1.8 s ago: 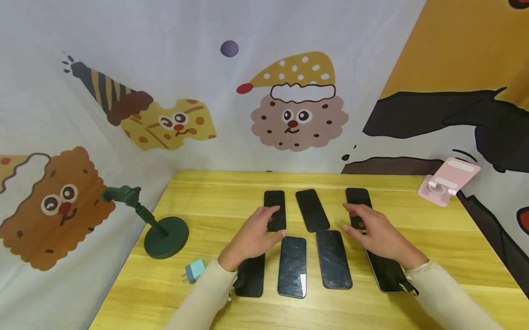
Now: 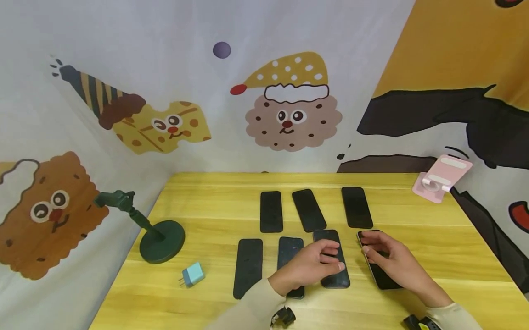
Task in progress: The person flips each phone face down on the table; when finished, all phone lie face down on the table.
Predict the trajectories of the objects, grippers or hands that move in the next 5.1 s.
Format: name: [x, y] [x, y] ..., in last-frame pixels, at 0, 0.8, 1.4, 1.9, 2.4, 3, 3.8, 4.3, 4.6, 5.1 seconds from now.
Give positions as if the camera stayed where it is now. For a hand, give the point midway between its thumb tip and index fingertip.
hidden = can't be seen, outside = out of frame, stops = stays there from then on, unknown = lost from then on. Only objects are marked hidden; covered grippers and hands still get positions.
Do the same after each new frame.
white smartphone: [381, 260] [381, 260] [377, 259] [374, 258] [376, 255] [384, 256] [389, 251] [387, 253] stops
left hand: [343, 256] [365, 256] [365, 252] [361, 250] [372, 249] stops
right hand: [364, 241] [387, 243] [387, 245] [382, 248] [378, 246] [381, 244] [395, 239] [396, 244] [395, 248] [393, 243]

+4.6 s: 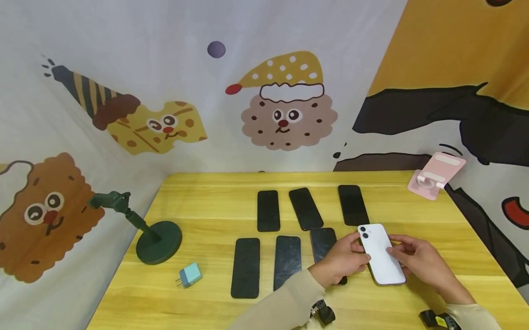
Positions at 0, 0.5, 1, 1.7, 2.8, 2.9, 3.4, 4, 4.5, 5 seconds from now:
left hand: [370, 245] [371, 245] [372, 248] [350, 239] [323, 245] [323, 244] [318, 241] [329, 240] [337, 239] [329, 240]
right hand: [391, 245] [389, 241] [387, 242] [363, 233] [339, 243] [338, 243] [334, 247] [330, 240] [335, 241] [342, 238]

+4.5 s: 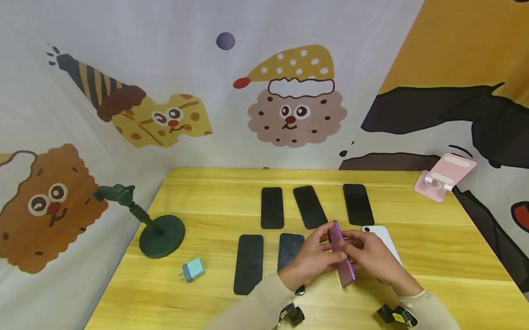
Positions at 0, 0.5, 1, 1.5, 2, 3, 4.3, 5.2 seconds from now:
left hand: [343, 239] [334, 240] [335, 240] [331, 240] [330, 243] [328, 243] [301, 244] [286, 246]
right hand: [340, 241] [348, 238] [352, 235] [352, 235] [348, 237] [349, 242] [322, 237] [304, 250]

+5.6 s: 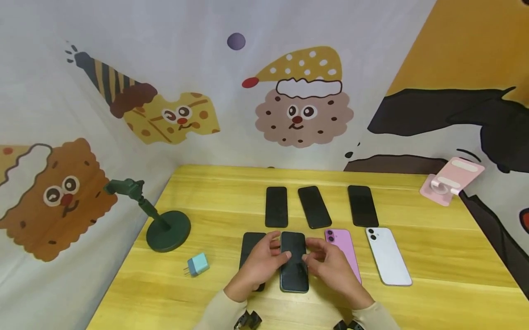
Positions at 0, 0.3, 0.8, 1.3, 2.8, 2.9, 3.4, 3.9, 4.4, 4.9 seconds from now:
teal smartphone: [294, 262] [294, 262] [296, 262] [300, 260] [306, 255] stops
left hand: [287, 243] [284, 247] [290, 247] [300, 245] [296, 241] [296, 240] [297, 241] [298, 240] [297, 241] [289, 237]
right hand: [305, 251] [303, 252] [300, 251] [305, 239] [315, 237] [316, 237] [313, 238] [314, 241] [315, 242] [311, 239]

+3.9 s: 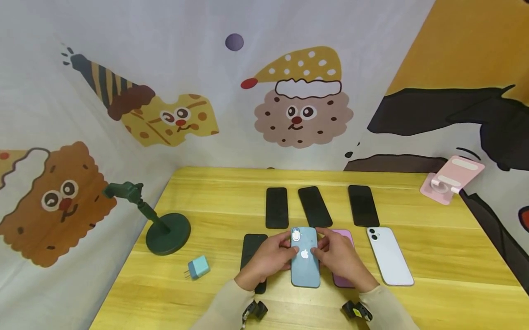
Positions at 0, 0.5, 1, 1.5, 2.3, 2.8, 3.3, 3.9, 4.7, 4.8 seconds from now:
black smartphone: [254, 263] [254, 263] [254, 263] [254, 263] [253, 263] [253, 262] [257, 259] [263, 257] [274, 259] [274, 258]
left hand: [299, 241] [298, 242] [290, 238] [268, 239] [249, 242] [246, 237] [250, 239] [265, 238] [273, 244] [270, 243]
right hand: [315, 242] [316, 242] [312, 240] [286, 239] [266, 246] [266, 250] [265, 249] [269, 238] [277, 235] [277, 235]

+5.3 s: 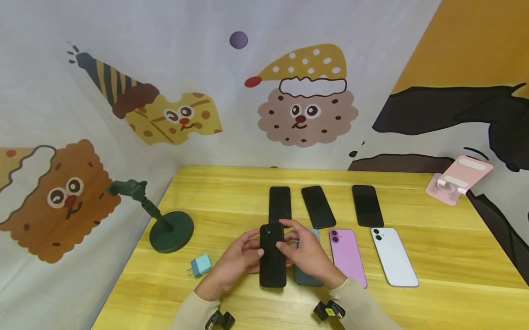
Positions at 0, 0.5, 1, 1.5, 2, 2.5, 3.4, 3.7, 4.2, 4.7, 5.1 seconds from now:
black smartphone: [280, 206] [280, 206] [280, 206] [280, 206] [280, 206] [280, 206] [279, 206] [279, 204] [283, 203] [288, 203] [291, 205]
left hand: [263, 241] [263, 242] [263, 242] [263, 241] [268, 227] [271, 211] [271, 202] [272, 200] [285, 198] [292, 200] [288, 201]
right hand: [279, 233] [278, 238] [280, 239] [281, 240] [280, 229] [283, 212] [289, 206] [287, 207] [286, 198] [290, 190] [295, 190]

